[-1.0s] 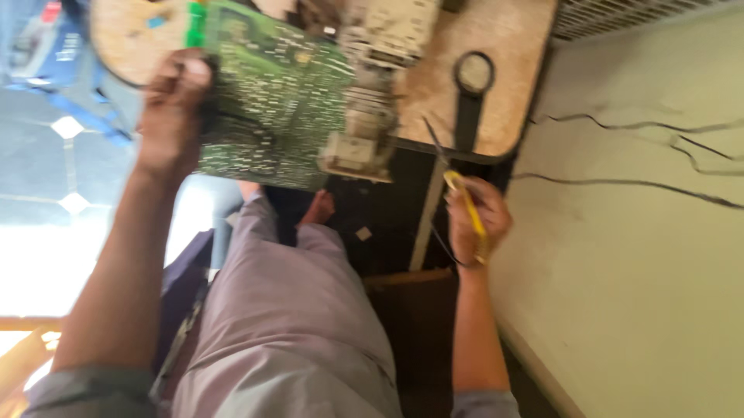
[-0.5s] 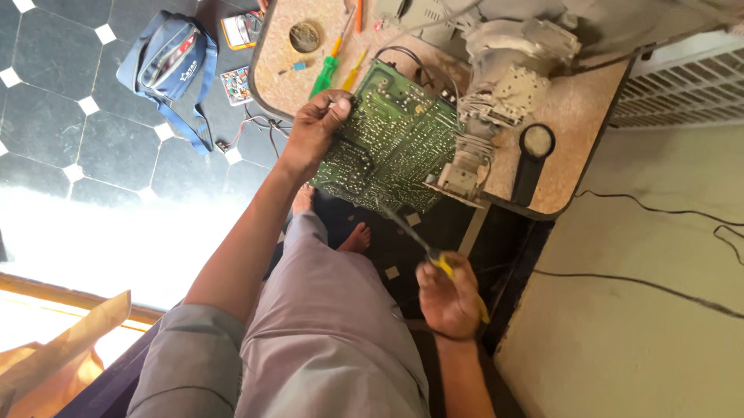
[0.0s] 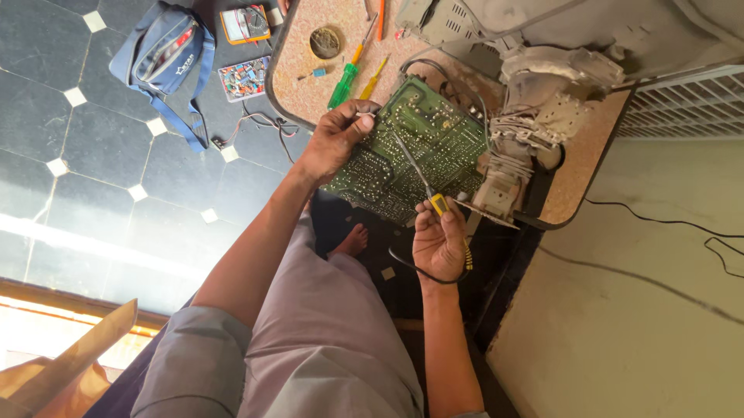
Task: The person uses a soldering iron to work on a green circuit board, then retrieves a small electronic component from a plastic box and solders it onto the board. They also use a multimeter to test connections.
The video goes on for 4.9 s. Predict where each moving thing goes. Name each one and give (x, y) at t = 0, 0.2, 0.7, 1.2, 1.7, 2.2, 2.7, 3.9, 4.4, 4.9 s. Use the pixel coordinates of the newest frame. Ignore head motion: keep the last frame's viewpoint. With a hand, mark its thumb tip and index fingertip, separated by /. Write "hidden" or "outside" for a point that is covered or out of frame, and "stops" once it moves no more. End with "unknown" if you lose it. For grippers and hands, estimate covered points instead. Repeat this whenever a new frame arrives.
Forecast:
yellow-handled soldering iron: (436, 200) (431, 195) (429, 193) (426, 195) (423, 196) (419, 197) (424, 197) (452, 218) (450, 228) (464, 219)
right hand: (448, 214)/(446, 199) (443, 210)/(442, 195) (441, 210)/(443, 195) (437, 212)/(443, 198) (433, 213)/(441, 202) (429, 213)/(433, 201) (434, 214)/(437, 202) (464, 236)/(462, 217) (451, 240)/(459, 225) (476, 234)/(473, 220)

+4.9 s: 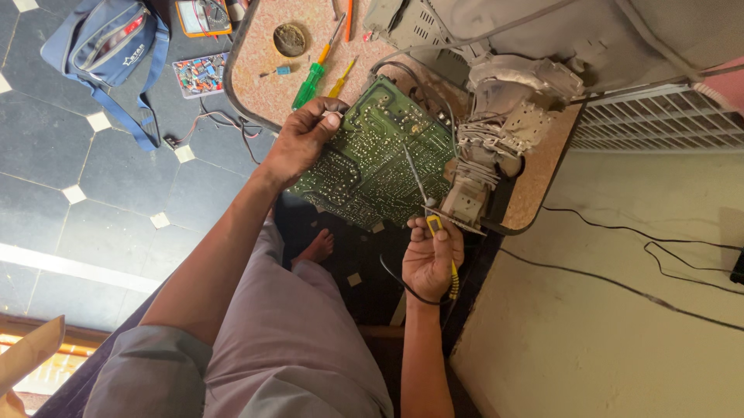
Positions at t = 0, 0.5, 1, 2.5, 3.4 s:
green circuit board: (374, 154) (372, 157) (374, 160) (379, 133) (382, 138)
yellow-handled soldering iron: (431, 218) (425, 225) (427, 243) hidden (451, 265)
left hand: (339, 118)/(346, 113) (340, 121)/(347, 116) (355, 113)/(360, 112) (338, 97)/(348, 88) (337, 92)/(348, 88)
right hand: (443, 233)/(440, 219) (435, 239)/(436, 223) (442, 261)/(437, 245) (485, 217)/(474, 207) (456, 267)/(461, 247)

